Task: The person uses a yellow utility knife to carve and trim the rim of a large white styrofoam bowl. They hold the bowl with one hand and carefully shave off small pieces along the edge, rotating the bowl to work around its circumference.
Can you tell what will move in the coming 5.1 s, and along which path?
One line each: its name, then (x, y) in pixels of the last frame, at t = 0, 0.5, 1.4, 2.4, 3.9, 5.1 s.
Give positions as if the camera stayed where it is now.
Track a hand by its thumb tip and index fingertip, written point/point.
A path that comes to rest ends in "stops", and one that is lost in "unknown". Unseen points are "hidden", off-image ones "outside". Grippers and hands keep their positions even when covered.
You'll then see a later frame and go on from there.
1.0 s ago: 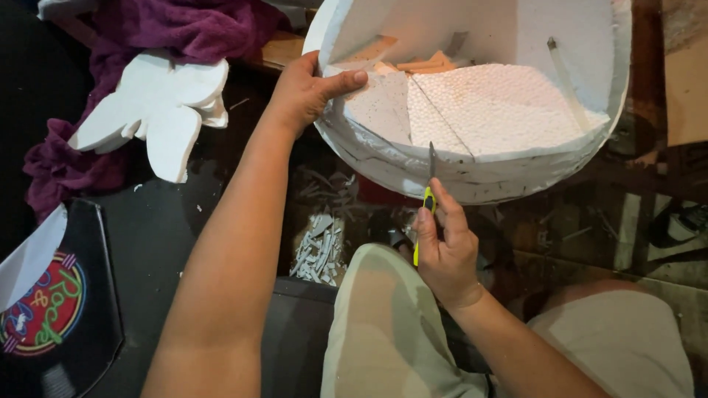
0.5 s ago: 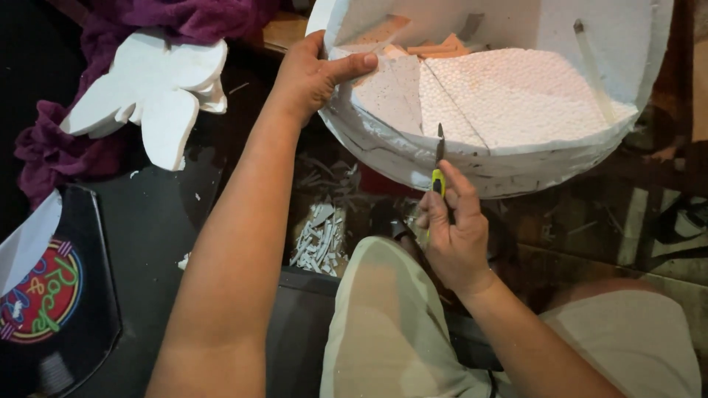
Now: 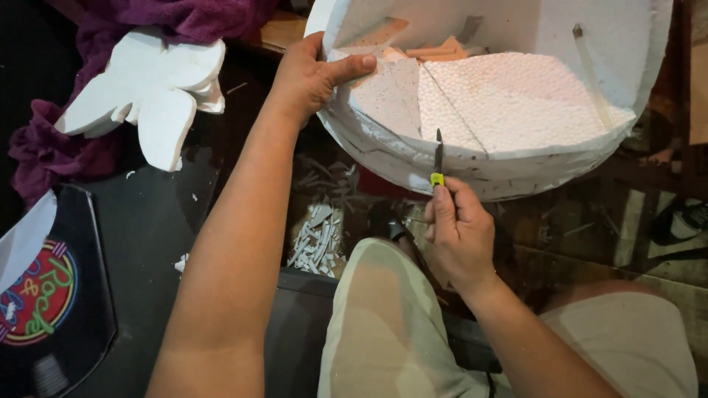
yellow utility knife: (437, 182) (434, 181) (429, 169) (426, 177) (424, 168) (420, 176)
right hand: (440, 193)/(430, 186) (436, 191)/(428, 192) (431, 179)/(421, 186) (428, 189)/(424, 205) (423, 179)/(420, 196) (423, 195)/(417, 194)

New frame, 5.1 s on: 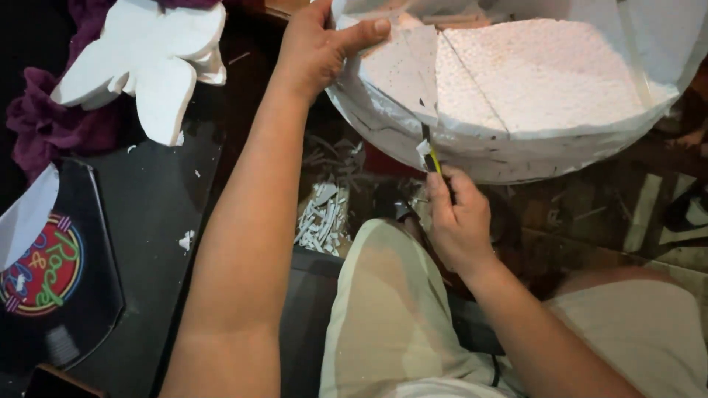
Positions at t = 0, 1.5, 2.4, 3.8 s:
yellow utility knife: (431, 159) (410, 133) (398, 144) (375, 136)
left hand: (383, 36)/(369, 8) (382, 34)/outside (380, 36)/outside (368, 12)/outside
right hand: (434, 179)/(427, 178) (414, 162)/(407, 155) (400, 171)/(396, 178) (376, 163)/(372, 164)

